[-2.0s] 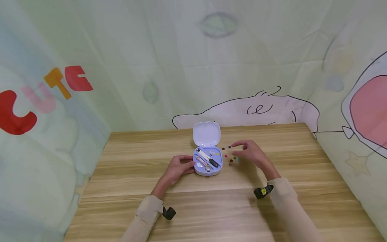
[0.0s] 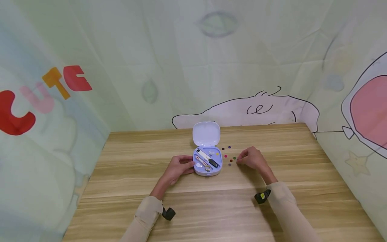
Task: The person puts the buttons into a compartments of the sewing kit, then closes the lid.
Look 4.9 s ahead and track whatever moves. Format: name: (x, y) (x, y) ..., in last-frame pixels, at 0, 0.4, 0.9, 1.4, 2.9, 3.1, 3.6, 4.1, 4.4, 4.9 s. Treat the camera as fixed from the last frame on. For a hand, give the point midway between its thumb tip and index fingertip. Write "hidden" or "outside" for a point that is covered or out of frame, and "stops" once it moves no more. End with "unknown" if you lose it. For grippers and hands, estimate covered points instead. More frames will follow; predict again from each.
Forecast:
light blue button: (237, 160) (237, 160) (233, 157) (225, 152) (217, 154) stops
right hand: (230, 160) (229, 160) (227, 155) (219, 150) (213, 146) (215, 146) (220, 148) (225, 152) (226, 155) (227, 157)

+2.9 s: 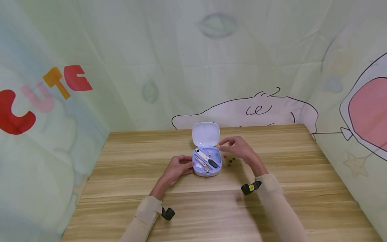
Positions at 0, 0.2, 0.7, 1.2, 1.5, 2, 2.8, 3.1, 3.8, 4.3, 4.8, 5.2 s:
green button: (233, 159) (233, 159) (233, 159) (233, 159) (233, 159) (233, 159) (233, 160) (233, 160) (230, 159) (227, 153) (220, 149) (216, 148)
right hand: (212, 146) (214, 146) (219, 149) (224, 152) (225, 156) (226, 158) (226, 159) (226, 160) (224, 157) (220, 152) (213, 148) (209, 147)

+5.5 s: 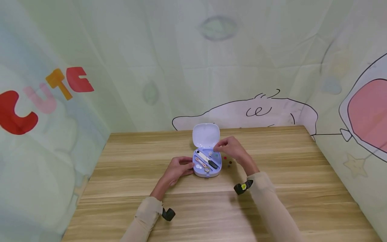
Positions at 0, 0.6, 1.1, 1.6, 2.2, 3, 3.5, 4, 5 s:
right hand: (207, 148) (208, 146) (214, 144) (219, 146) (221, 148) (221, 149) (222, 150) (222, 152) (216, 148)

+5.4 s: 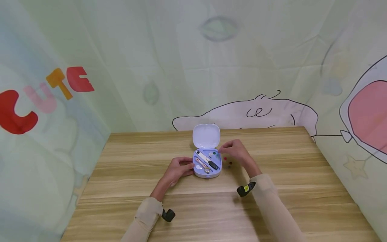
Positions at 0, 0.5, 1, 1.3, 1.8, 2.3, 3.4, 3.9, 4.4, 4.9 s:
right hand: (212, 150) (207, 151) (206, 149) (209, 147) (213, 147) (219, 150) (223, 161) stops

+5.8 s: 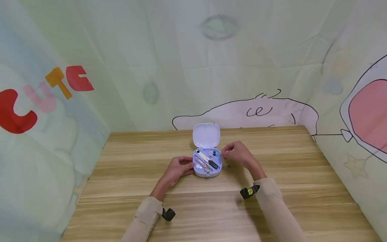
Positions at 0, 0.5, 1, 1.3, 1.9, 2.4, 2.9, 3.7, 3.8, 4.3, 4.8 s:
gray button: (229, 166) (229, 166) (229, 166) (229, 166) (229, 166) (229, 166) (229, 165) (229, 167) (229, 167) (226, 161) (224, 157)
right hand: (214, 154) (210, 153) (210, 150) (213, 150) (218, 154) (221, 161) (222, 164) (222, 165) (222, 164) (220, 159) (217, 156)

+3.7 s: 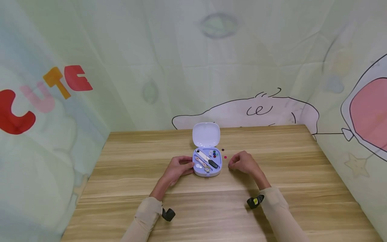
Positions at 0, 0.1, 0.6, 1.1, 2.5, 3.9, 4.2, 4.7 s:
gray button: (229, 166) (229, 166) (226, 161) (224, 157) (214, 154) stops
right hand: (222, 165) (222, 164) (220, 159) (217, 155) (211, 148) (217, 155) stops

